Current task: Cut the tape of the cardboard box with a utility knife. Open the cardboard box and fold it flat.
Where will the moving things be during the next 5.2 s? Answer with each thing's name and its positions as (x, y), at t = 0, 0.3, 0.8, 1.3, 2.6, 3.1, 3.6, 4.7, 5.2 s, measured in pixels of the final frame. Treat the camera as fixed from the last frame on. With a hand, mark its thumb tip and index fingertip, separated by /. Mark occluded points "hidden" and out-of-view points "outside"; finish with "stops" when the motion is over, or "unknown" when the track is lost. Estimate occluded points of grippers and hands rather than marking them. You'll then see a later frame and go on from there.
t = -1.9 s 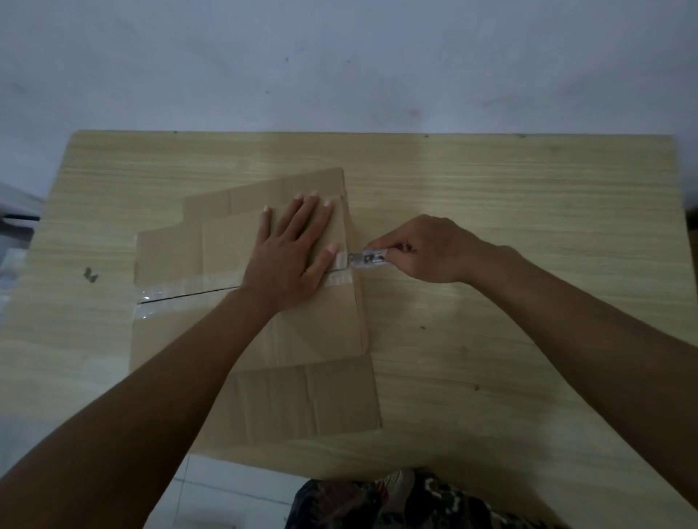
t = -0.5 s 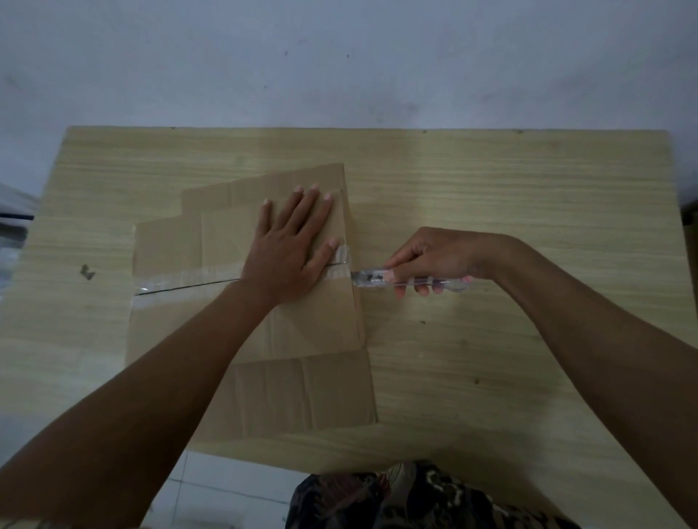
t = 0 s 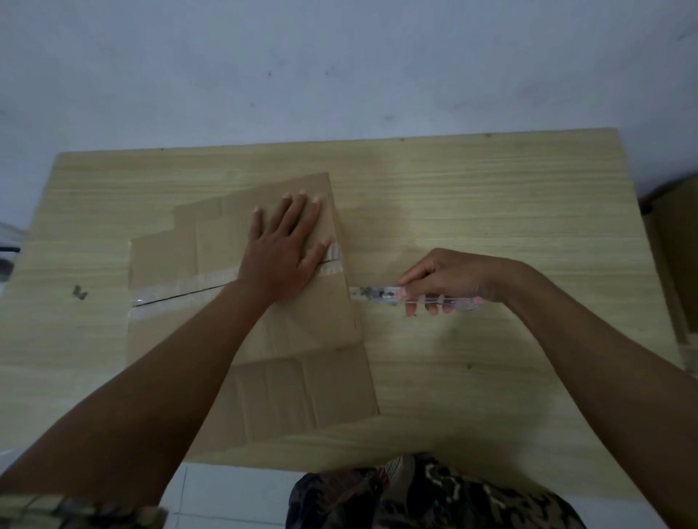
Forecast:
brown cardboard box marked PICO: (251, 305) (252, 313) (251, 330) (215, 366) (122, 419) (87, 407) (21, 481) outside outside
clear and pink utility knife: (414, 297) (418, 292) (426, 322) (431, 330) stops
left hand: (323, 239)/(314, 199) (344, 260)/(315, 198) (341, 259)/(310, 203) (314, 271)/(302, 214) (144, 257)/(140, 229) (151, 441)/(170, 377) (38, 453)/(52, 435) (12, 338)/(45, 320) (37, 378)/(95, 349)
right hand: (400, 294)/(394, 299) (418, 289)/(411, 285) (430, 328)/(432, 312) (320, 300)/(342, 272) (287, 373)/(324, 345) (256, 313)/(281, 312) (291, 269)/(324, 265) (314, 245)/(333, 243) (246, 256)/(270, 226)

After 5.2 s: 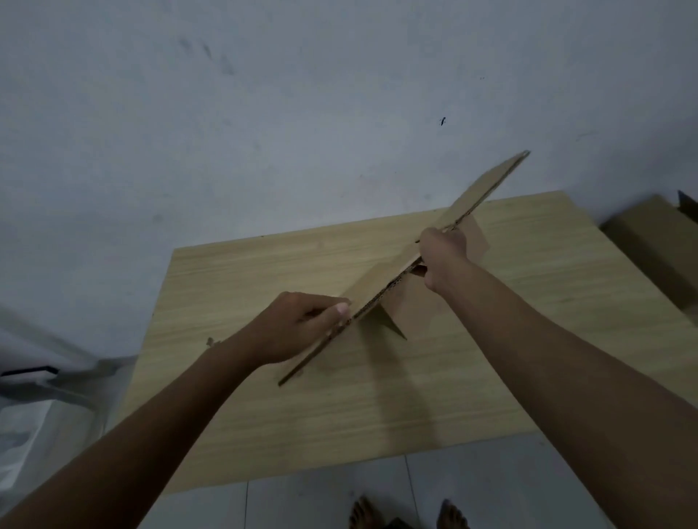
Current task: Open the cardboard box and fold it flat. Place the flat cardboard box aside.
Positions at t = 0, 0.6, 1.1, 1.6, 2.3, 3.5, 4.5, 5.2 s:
brown cardboard box marked PICO: (401, 273) (347, 310) (356, 308) (272, 322) (213, 338) (222, 311) stops
left hand: (343, 304)/(353, 298) (263, 220)/(257, 249) (283, 232)/(301, 263) (207, 260)/(202, 276) (180, 293)/(156, 285) (418, 246)/(415, 222) outside outside
right hand: (423, 242)/(424, 230) (393, 216)/(383, 228) (397, 224)/(385, 237) (315, 252)/(326, 253) (259, 293)/(271, 275) (480, 265)/(499, 243) outside outside

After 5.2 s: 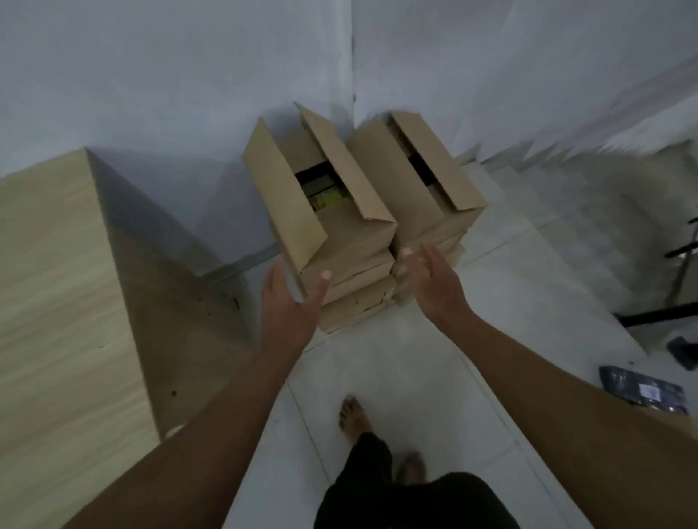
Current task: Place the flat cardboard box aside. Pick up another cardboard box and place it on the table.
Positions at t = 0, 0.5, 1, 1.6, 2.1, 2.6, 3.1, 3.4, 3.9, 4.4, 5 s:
narrow brown cardboard box marked PICO: (322, 202) (324, 202) (313, 210) (316, 218) (99, 218) outside outside outside outside outside outside
left hand: (328, 273)/(278, 257) (350, 265)/(297, 251) (327, 282)/(289, 264) (317, 268)/(282, 254) outside unknown
right hand: (403, 250)/(413, 247) (381, 245)/(399, 209) (381, 245)/(375, 230) (357, 257)/(373, 208) (187, 262)/(220, 172) unknown

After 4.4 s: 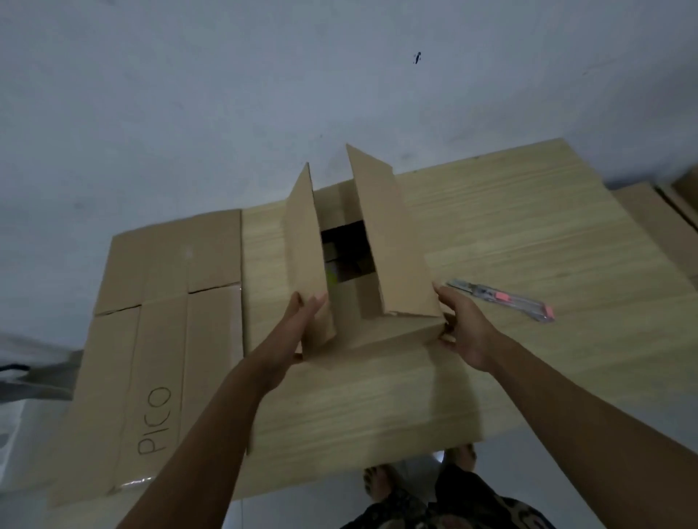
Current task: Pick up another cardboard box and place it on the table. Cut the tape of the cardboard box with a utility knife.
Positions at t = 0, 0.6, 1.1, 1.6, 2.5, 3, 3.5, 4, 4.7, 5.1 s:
clear and pink utility knife: (503, 298) (503, 298) (503, 298) (503, 298) (493, 298) (448, 233) (377, 216) (373, 213) (360, 204) (361, 211)
narrow brown cardboard box marked PICO: (360, 262) (344, 253) (323, 263) (359, 264) (367, 270) (366, 273) (368, 276) (375, 281) stops
left hand: (324, 292)/(314, 286) (287, 225)/(278, 230) (350, 246)/(266, 241) (321, 286)/(314, 264) (354, 252)/(357, 246) (353, 237)/(330, 202) (331, 199)/(319, 200) (335, 201)/(331, 203) stops
right hand: (432, 286)/(419, 295) (394, 243)/(401, 228) (373, 270)/(392, 276) (418, 268)/(438, 259) (494, 298)/(487, 289) (443, 229)/(446, 223) (368, 201)/(364, 205) (362, 204)/(361, 210) (353, 198)/(360, 202) (356, 213)/(361, 210)

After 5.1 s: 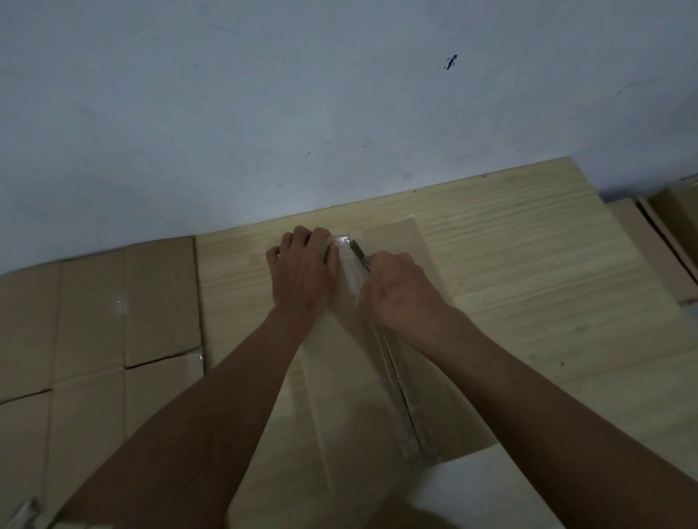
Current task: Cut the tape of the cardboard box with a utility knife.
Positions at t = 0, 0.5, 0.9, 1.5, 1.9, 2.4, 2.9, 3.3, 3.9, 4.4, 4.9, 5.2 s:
clear and pink utility knife: (366, 263) (371, 263) (370, 258) (373, 265) (370, 280) (385, 291) (422, 336) (446, 387) (470, 446) (501, 500) outside outside
narrow brown cardboard box marked PICO: (382, 354) (381, 348) (388, 342) (382, 337) (383, 336) (385, 334) (385, 331) (387, 324) (390, 333) (400, 341) (407, 353) (407, 357)
left hand: (330, 246)/(322, 241) (330, 245)/(324, 240) (325, 243)/(323, 237) (325, 240)/(321, 235) (327, 240)/(320, 233) (359, 293)/(340, 257) (370, 334)/(359, 300) (372, 331)/(356, 296) (385, 371)/(366, 329) (408, 411)/(387, 363) (422, 455)/(392, 376) (423, 456)/(396, 381)
right hand: (368, 279)/(371, 268) (374, 280)/(373, 268) (375, 276)/(376, 266) (378, 282)/(374, 275) (376, 290)/(375, 278) (385, 293)/(388, 281) (419, 329)/(414, 322) (452, 382)/(446, 384) (467, 423)/(455, 419) (486, 464)/(476, 459) (501, 487)/(492, 492) (501, 505)/(489, 499)

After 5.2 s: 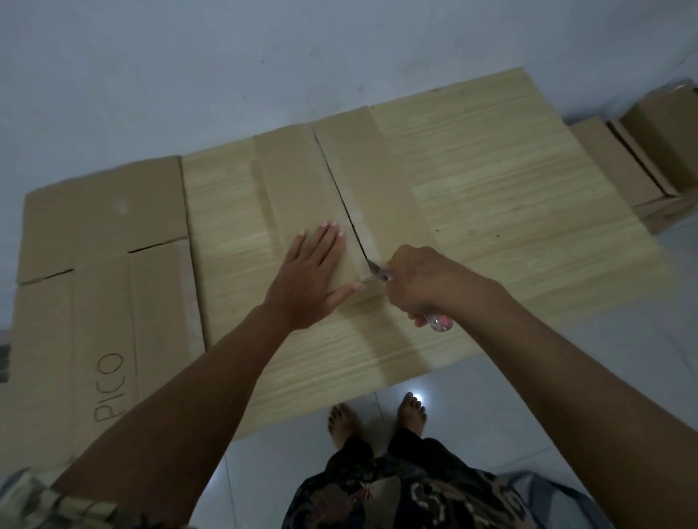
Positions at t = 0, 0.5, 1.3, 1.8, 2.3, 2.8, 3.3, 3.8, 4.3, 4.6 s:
clear and pink utility knife: (388, 279) (390, 289) (425, 310) (428, 321) (426, 325) (421, 321) (418, 319) (404, 314) (395, 317) (392, 320)
left hand: (357, 282)/(338, 235) (359, 284)/(340, 235) (354, 283)/(339, 231) (362, 281)/(342, 234) (360, 281)/(340, 233) (350, 286)/(343, 236) (352, 285)/(343, 237) (338, 286)/(326, 236) stops
right hand: (409, 299)/(402, 298) (394, 293)/(389, 290) (423, 305)/(417, 281) (429, 311)/(418, 298) (427, 317)/(423, 297) (416, 307)/(408, 290) (411, 299)/(406, 282) (395, 293)/(386, 282) (385, 293)/(380, 280) (381, 297)/(370, 287)

